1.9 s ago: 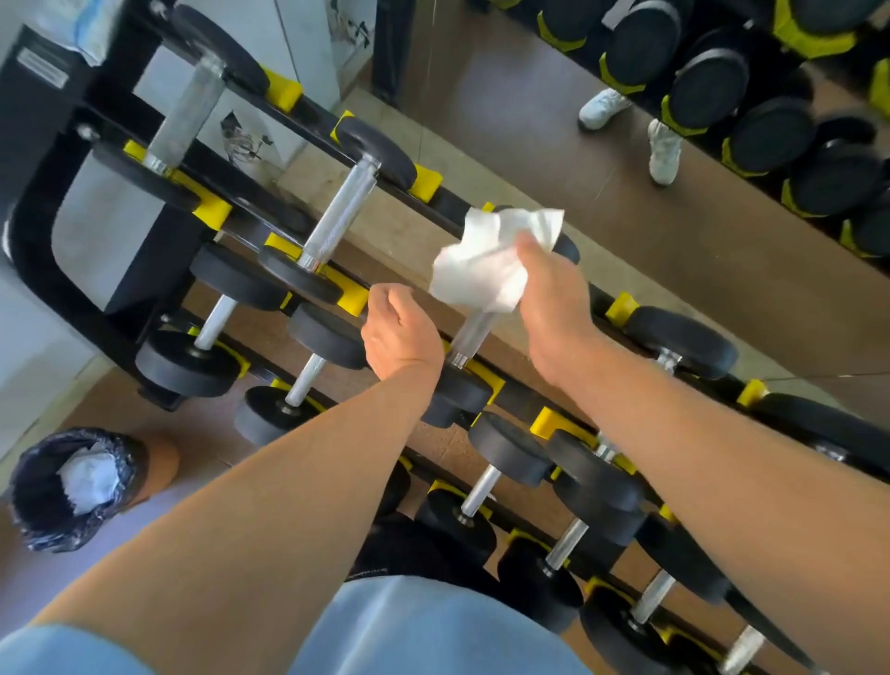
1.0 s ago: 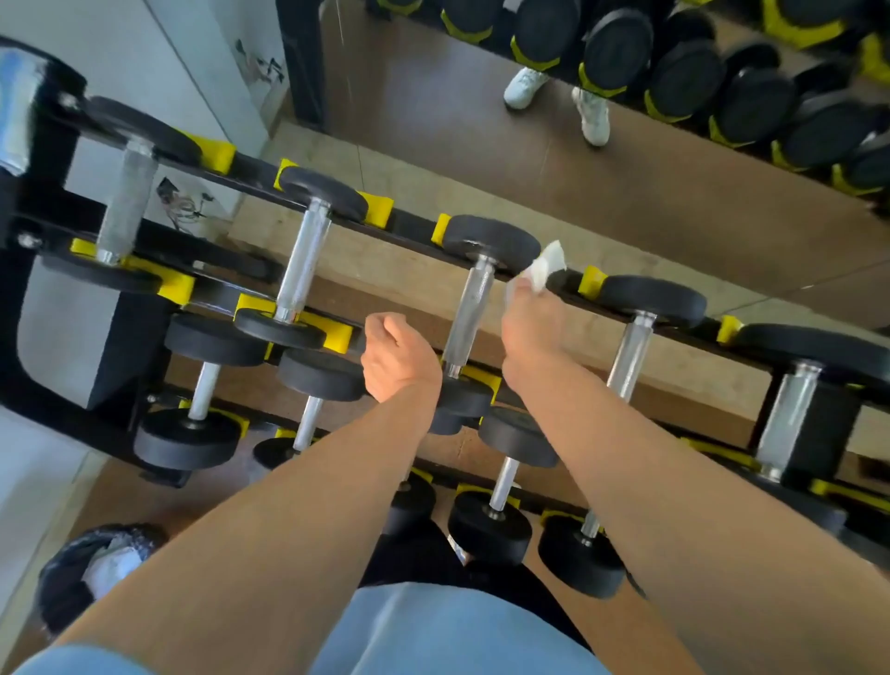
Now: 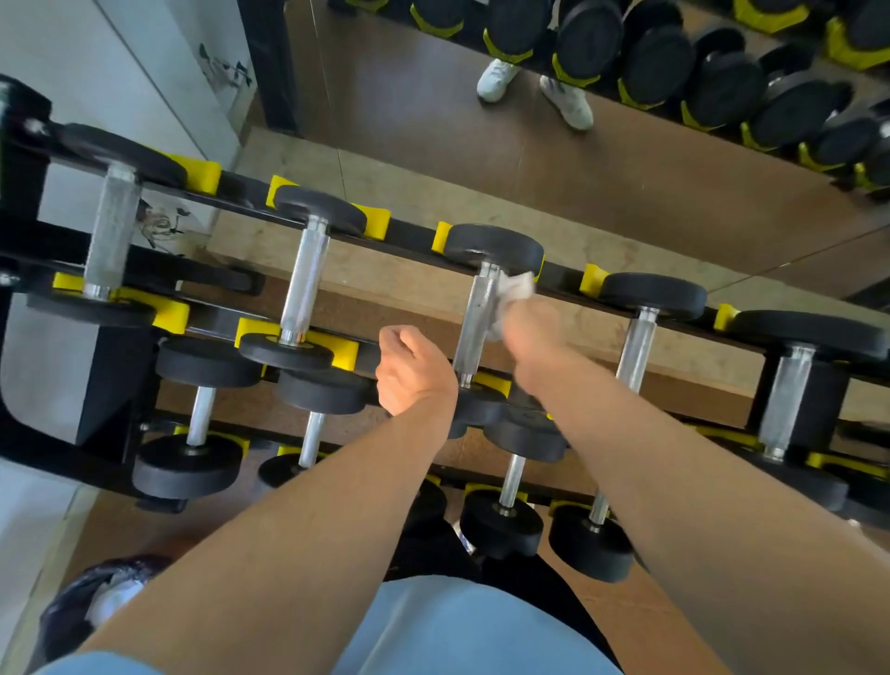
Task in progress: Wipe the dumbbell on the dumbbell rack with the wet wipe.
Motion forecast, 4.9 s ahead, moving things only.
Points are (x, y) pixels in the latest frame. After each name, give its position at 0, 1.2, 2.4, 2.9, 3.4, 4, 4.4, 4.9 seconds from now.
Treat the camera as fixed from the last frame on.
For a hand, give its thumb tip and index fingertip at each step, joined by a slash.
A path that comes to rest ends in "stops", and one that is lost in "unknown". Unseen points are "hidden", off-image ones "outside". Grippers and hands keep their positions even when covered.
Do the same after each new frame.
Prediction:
white wet wipe: (510, 295) (444, 276) (448, 333) (454, 332) (587, 396) (746, 451) (687, 399) (626, 353)
left hand: (396, 334)/(413, 331) (389, 338)/(406, 331) (382, 351)/(393, 335) (383, 348)/(396, 334) (525, 401)/(521, 397) (730, 471)/(720, 482) (655, 393)/(648, 395) (617, 358)/(609, 364)
right hand: (513, 305)/(506, 309) (472, 306)/(452, 304) (474, 339)/(461, 337) (460, 372)/(438, 360) (621, 366)/(601, 365) (794, 412)/(753, 398) (737, 394)/(723, 382) (624, 357)/(619, 358)

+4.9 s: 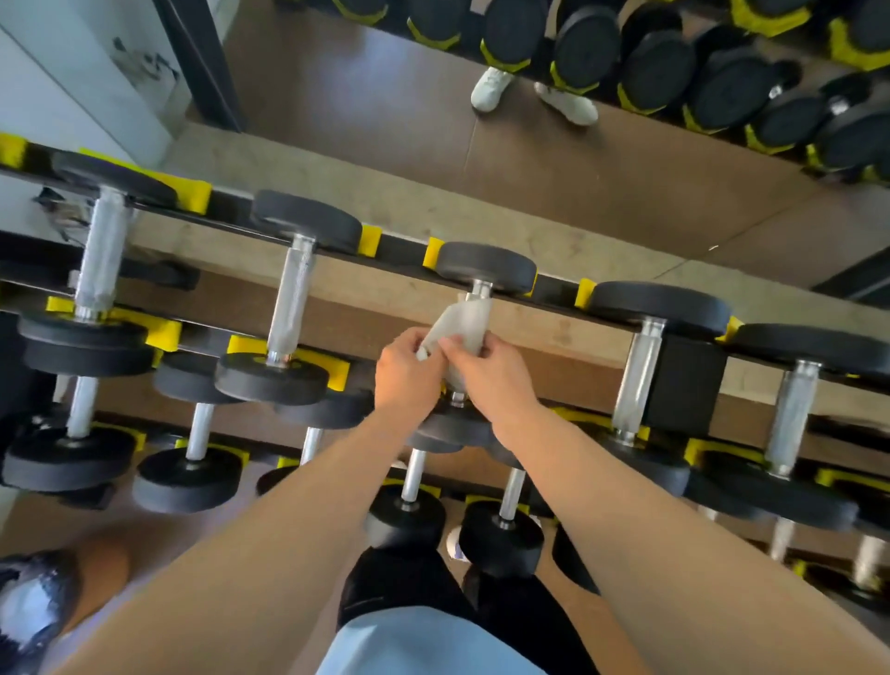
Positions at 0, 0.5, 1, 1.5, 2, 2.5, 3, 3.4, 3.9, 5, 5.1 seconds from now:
white wet wipe: (458, 330) (455, 337) (465, 353) (470, 359) (474, 354) (471, 378) (473, 393) (456, 374) (432, 312) (408, 266) (419, 322)
left hand: (446, 335)/(444, 342) (405, 343)/(403, 347) (401, 343)/(399, 350) (401, 341)/(403, 350) (403, 340)/(403, 351) (403, 339)/(405, 351) (393, 342)/(403, 354) (365, 366)/(382, 362) (357, 370)/(373, 360) (370, 366)/(389, 363) (369, 365)/(387, 361)
right hand: (446, 332)/(456, 336) (458, 318)/(465, 313) (494, 328)/(476, 348) (485, 361)/(475, 361) (484, 358)/(480, 367) (487, 390)/(486, 404) (493, 403)/(497, 422) (468, 347)/(459, 348) (459, 317)/(455, 321) (438, 265)/(422, 253) (449, 305)/(435, 304)

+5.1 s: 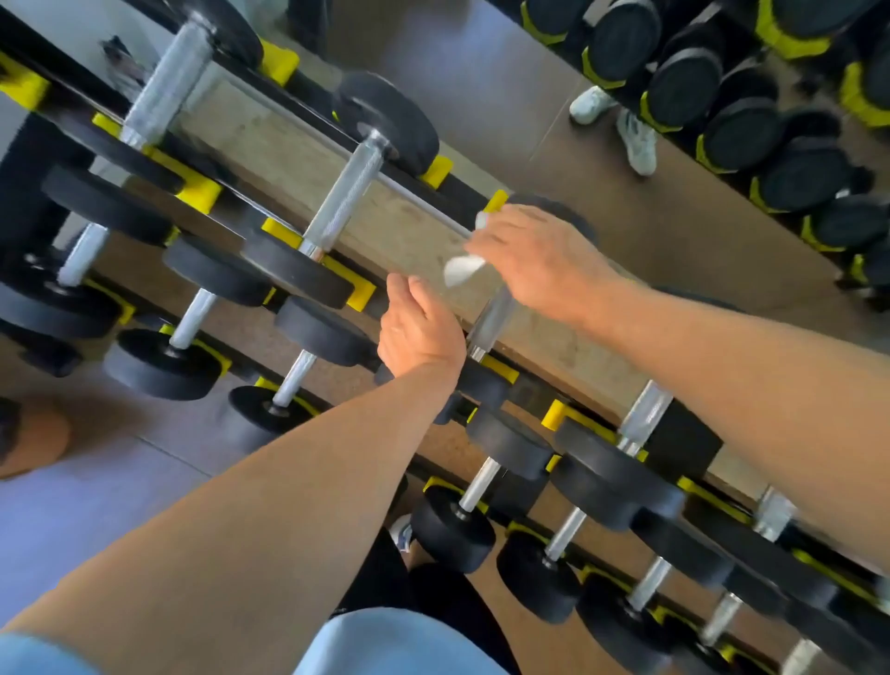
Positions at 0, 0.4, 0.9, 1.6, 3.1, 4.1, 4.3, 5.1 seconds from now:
white wet wipe: (466, 260) (475, 308) (796, 437) (684, 390) (678, 381) (654, 392) (629, 368) (650, 387)
small balled-up white wipe: hidden hidden (563, 404) (617, 405) hidden hidden hidden hidden
left hand: (403, 285)/(419, 290) (402, 286)/(420, 289) (582, 380)/(581, 387) (633, 387)/(618, 387) (625, 395)/(629, 390) (609, 395)/(603, 380) (610, 397)/(603, 381) (620, 396)/(608, 380)
right hand: (503, 251)/(487, 249) (468, 331)/(462, 355) (859, 443)/(829, 435) (675, 430)/(656, 411) (688, 396)/(677, 390) (690, 382)/(663, 361) (669, 393)/(639, 376) (651, 431)/(632, 414)

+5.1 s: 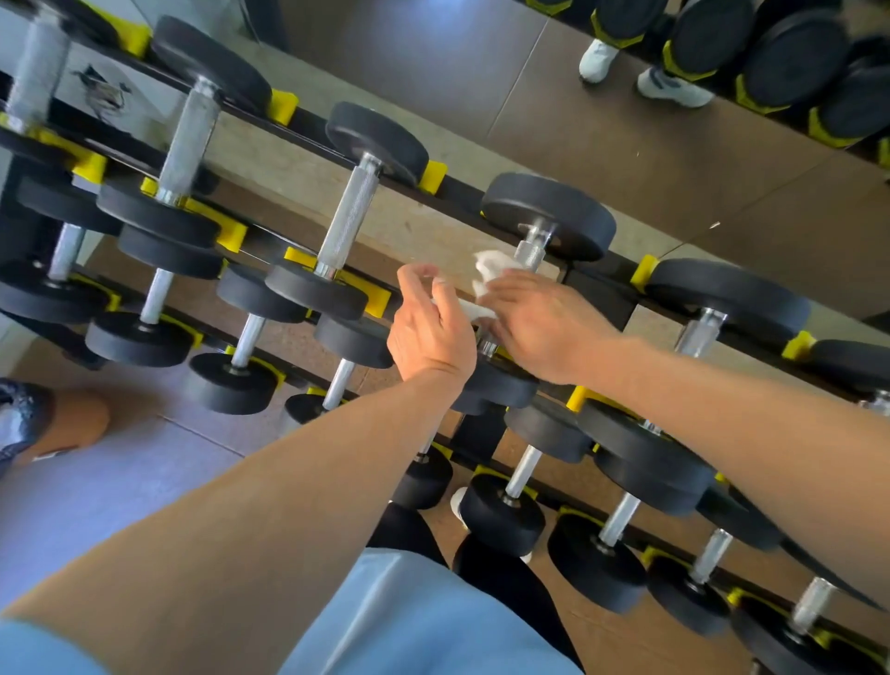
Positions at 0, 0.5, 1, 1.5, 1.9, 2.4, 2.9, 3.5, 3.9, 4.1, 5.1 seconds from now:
white wet wipe: (489, 280) (500, 258) (461, 200) (477, 303) (585, 292) (484, 326) (659, 416) (749, 475) (722, 420) (721, 413) (779, 356)
small balled-up white wipe: hidden hidden hidden hidden hidden hidden (543, 352) hidden hidden hidden (633, 348)
left hand: (431, 283)/(433, 274) (429, 282)/(434, 275) (430, 282)/(436, 274) (431, 281)/(437, 278) (432, 280)/(436, 276) (434, 283)/(434, 278) (588, 329)/(565, 315) (718, 443)/(703, 462) (684, 368)/(680, 376) (695, 356)/(688, 379) (682, 345)/(664, 337)
right hand: (484, 320)/(488, 313) (515, 277)/(495, 274) (490, 207)/(483, 183) (482, 333)/(474, 337) (607, 285)/(588, 291) (485, 363)/(486, 350) (708, 411)/(684, 384) (799, 444)/(782, 433) (776, 401)/(781, 377) (751, 395)/(766, 387) (816, 360)/(822, 352)

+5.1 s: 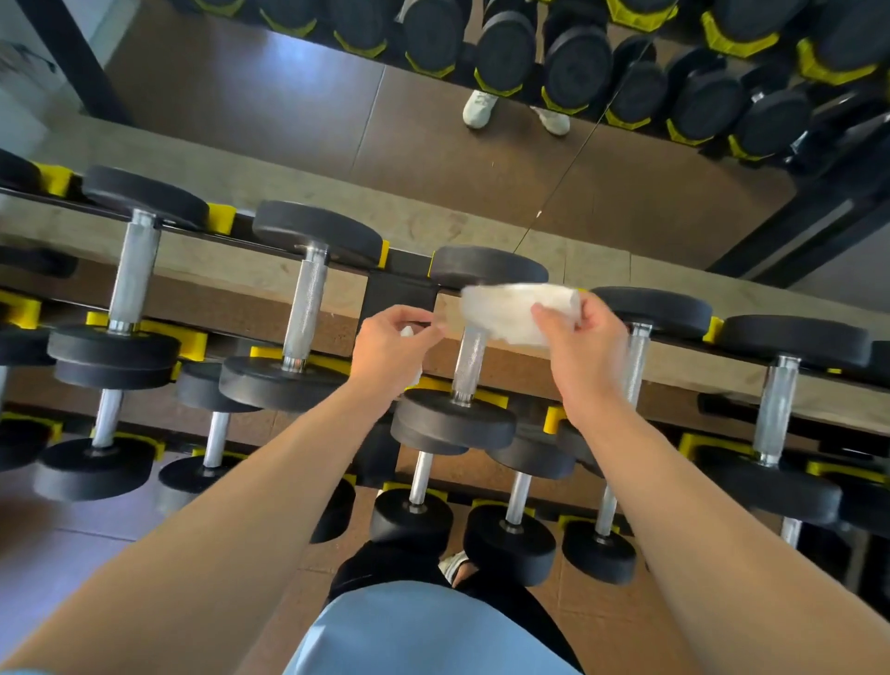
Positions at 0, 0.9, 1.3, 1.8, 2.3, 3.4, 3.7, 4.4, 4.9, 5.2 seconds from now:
white wet wipe: (517, 312) (439, 370) (426, 333) (471, 336) (459, 353) (485, 287) (524, 286) (453, 354) (454, 315) (453, 377)
left hand: (446, 321)/(435, 317) (393, 356)/(393, 349) (391, 360)/(384, 349) (389, 359)/(385, 345) (391, 359)/(385, 345) (393, 359)/(393, 346) stops
right hand: (539, 308)/(548, 301) (437, 371)/(445, 384) (410, 269)/(409, 278) (474, 390)/(467, 383) (459, 372)/(453, 360) (503, 267)/(483, 258) (538, 237)/(464, 297) (464, 363)/(449, 354) (471, 333)/(456, 330) (456, 364)/(443, 374)

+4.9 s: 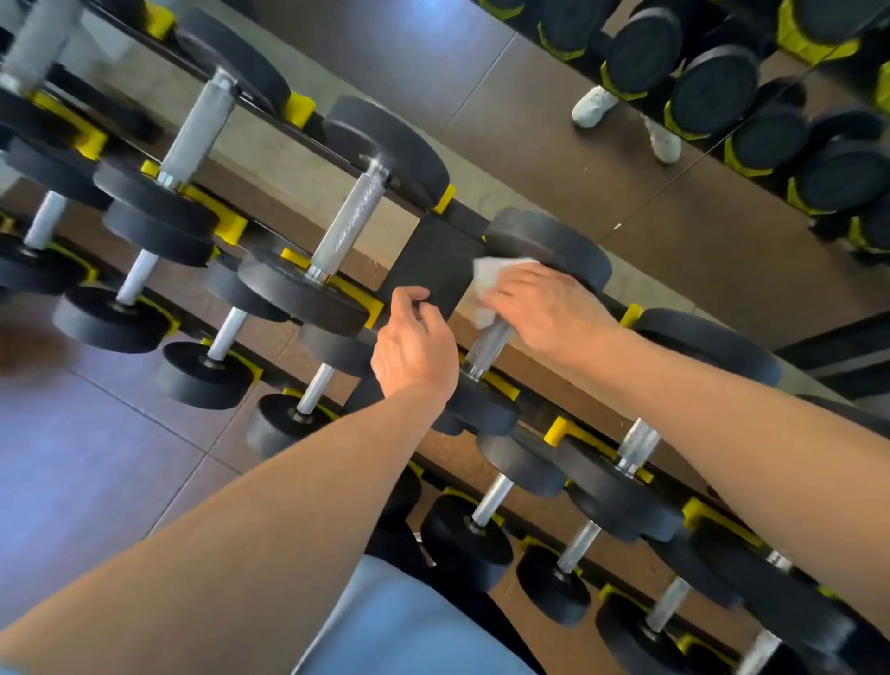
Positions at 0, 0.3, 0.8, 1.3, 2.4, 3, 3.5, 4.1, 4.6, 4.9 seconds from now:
white wet wipe: (495, 283) (471, 344) (484, 310) (506, 306) (555, 312) (499, 316) (537, 299) (498, 360) (693, 517) (741, 577)
left hand: (417, 304)/(422, 293) (417, 304)/(421, 293) (417, 304)/(424, 292) (419, 306)/(426, 292) (422, 306)/(431, 296) (424, 306)/(434, 300) (426, 308)/(433, 300) (432, 306)/(424, 294) (690, 485)/(674, 489) (734, 561)/(729, 544)
right hand: (506, 306)/(491, 299) (479, 330)/(461, 337) (481, 336)/(491, 349) (480, 352)/(472, 351) (570, 297)/(547, 305) (513, 330)/(511, 325) (524, 314)/(521, 305) (525, 370)/(509, 363) (753, 509)/(715, 480) (799, 541)/(754, 527)

